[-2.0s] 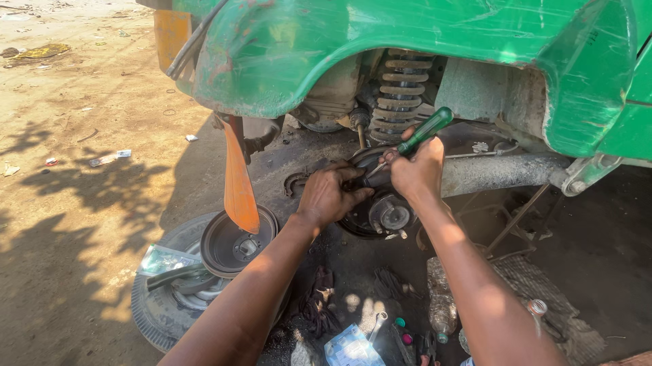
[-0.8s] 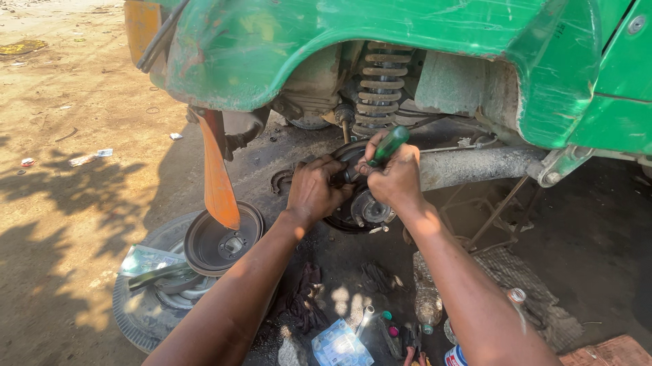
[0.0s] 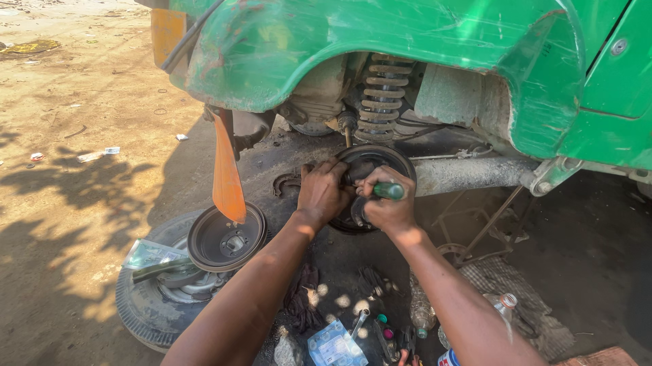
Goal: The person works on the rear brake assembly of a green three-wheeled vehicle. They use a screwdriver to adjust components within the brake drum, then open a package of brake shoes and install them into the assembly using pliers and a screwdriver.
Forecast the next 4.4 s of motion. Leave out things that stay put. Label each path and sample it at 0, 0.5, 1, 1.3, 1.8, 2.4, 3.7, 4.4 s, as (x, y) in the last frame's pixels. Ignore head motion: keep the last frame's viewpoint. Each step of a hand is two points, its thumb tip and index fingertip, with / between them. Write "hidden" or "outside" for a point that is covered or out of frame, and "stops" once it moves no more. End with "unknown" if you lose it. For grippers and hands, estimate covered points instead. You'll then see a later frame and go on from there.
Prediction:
green-handled screwdriver: (381, 190) (404, 176) (404, 162) (426, 152) (393, 163) (385, 169) (438, 157) (424, 162)
right hand: (369, 191)/(368, 190) (382, 179)/(391, 181) (382, 169)/(391, 164) (406, 166)/(410, 160) (388, 181)/(392, 168) (385, 183)/(386, 177) (422, 166)/(432, 165) (409, 173)/(421, 170)

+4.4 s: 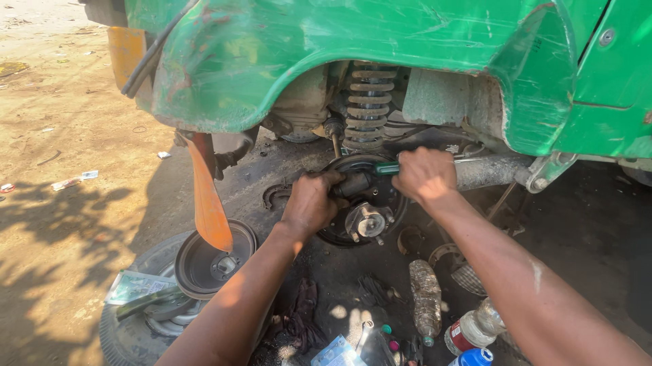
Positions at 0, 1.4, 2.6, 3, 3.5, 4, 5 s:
green-handled screwdriver: (413, 166) (288, 200) (271, 203) (370, 175) (438, 167) (417, 161) (416, 136)
left hand: (345, 204)/(345, 174) (275, 212)/(272, 218) (256, 217)/(261, 218) (367, 189)/(353, 186) (345, 198)/(334, 187) (344, 200)/(334, 187) (322, 189)/(320, 185)
right hand: (399, 178)/(411, 173) (395, 175)/(405, 183) (411, 194)/(408, 187) (393, 146)/(381, 147) (486, 149)/(476, 149) (460, 143)/(455, 141) (398, 122)/(400, 124)

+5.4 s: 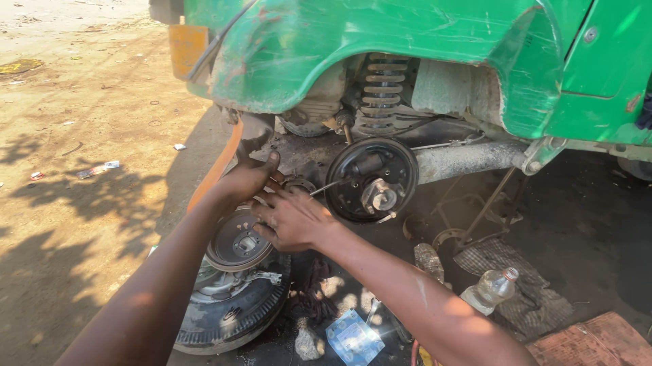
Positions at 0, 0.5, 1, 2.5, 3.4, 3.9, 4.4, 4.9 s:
green-handled screwdriver: (301, 196) (306, 183) (305, 183) (302, 183) (301, 186) (306, 190) (307, 186) hidden
left hand: (277, 153)/(278, 176) (283, 166)/(279, 182) (279, 162)/(276, 181) (266, 150)/(266, 171) (275, 176)/(272, 183) (273, 173)/(265, 179) (267, 163)/(262, 175) (262, 160)/(262, 173)
right hand: (254, 228)/(249, 205) (263, 205)/(272, 188) (262, 202)/(273, 190) (257, 201)/(267, 192) (272, 208)/(278, 205) (265, 208)/(274, 204) (267, 201)/(279, 196) (267, 196)/(272, 193)

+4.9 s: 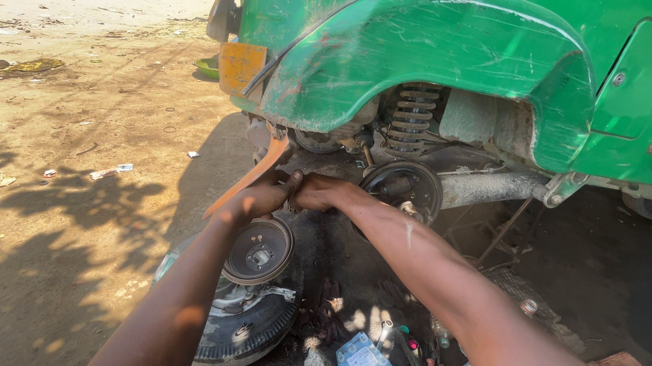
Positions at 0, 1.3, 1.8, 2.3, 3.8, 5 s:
green-handled screwdriver: hidden (399, 231) (421, 280) (395, 313) (189, 301) (429, 323)
green and clear plastic parts packet: (166, 264) (166, 264) (166, 264) (166, 264) (159, 261) (356, 296)
pair of green brake shoes: hidden (183, 290) (183, 290) (183, 290) (180, 278) (410, 308)
left hand: (301, 172)/(295, 184) (372, 231)/(373, 239) (348, 279)/(351, 273) (292, 317)/(291, 309) (121, 259)/(124, 261) (360, 269)/(352, 271)
right hand: (298, 206)/(301, 204) (387, 232)/(382, 217) (420, 288)/(406, 270) (394, 322)/(385, 314) (202, 303)/(203, 274) (392, 326)/(407, 329)

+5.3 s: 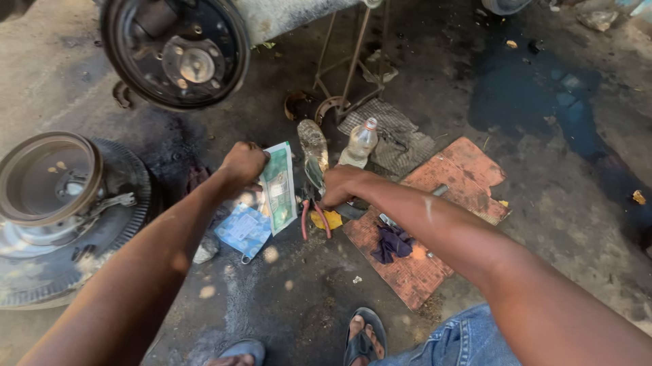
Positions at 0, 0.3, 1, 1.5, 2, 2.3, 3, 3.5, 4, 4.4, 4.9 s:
green-handled screwdriver: (335, 191) (355, 200) (396, 218) (402, 170) (390, 165) (383, 162) (387, 155) (378, 154) (418, 149) (390, 144) (372, 135)
green and clear plastic parts packet: (279, 188) (339, 193) (338, 214) (355, 232) (312, 198) (344, 222) (345, 216) (343, 224) (343, 200) (347, 210) (347, 208)
pair of green brake shoes: (324, 186) (371, 220) (386, 246) stops
left hand: (268, 154)/(268, 158) (320, 166)/(324, 174) (332, 169)/(324, 165) (366, 179)/(360, 178) (315, 157)/(310, 143) (345, 166)/(337, 165) (347, 163)/(343, 171) (350, 166)/(345, 169) (345, 150)/(339, 156) (352, 157)/(346, 158) (357, 157)/(348, 146)
right hand: (329, 210)/(341, 197) (369, 237)/(374, 221) (365, 217)/(366, 215) (422, 131)/(427, 153) (409, 172)/(413, 179) (400, 130)/(406, 148) (402, 121)/(406, 139) (379, 128)/(385, 140) (432, 114)/(434, 132) (412, 108)/(416, 126) (357, 131)/(366, 149)

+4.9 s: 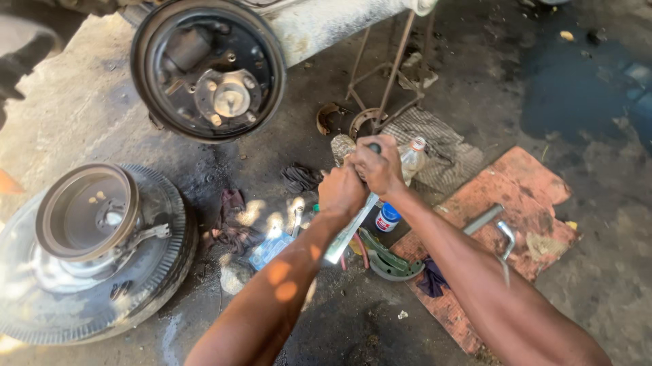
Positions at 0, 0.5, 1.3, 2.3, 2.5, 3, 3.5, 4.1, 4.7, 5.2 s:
green-handled screwdriver: (369, 155) (397, 140) (386, 202) (371, 194) (376, 209) (441, 220) (468, 254) (476, 264) (492, 283) (492, 283)
green and clear plastic parts packet: (349, 226) (344, 196) (345, 231) (311, 182) (321, 175) (345, 189) (367, 203) (370, 193) (348, 175) (331, 176)
small torn piece of plastic packet: hidden hidden hidden (233, 163) (252, 187) (264, 190) stops
left hand: (358, 177)/(348, 167) (335, 170)/(330, 173) (342, 186)/(342, 188) (264, 160)/(242, 157) (308, 178)/(300, 175) (319, 180)/(317, 181) (345, 186)/(348, 190) (343, 166)/(347, 167) (338, 163)/(341, 159) (312, 170)/(314, 174)
right hand: (355, 152)/(364, 168) (359, 144)/(361, 144) (340, 217)/(357, 207) (337, 166)/(340, 173) (350, 162)/(354, 173) (440, 173)/(436, 176) (472, 224)/(472, 235) (398, 187)/(381, 191) (371, 201)/(364, 197) (393, 211)/(381, 207)

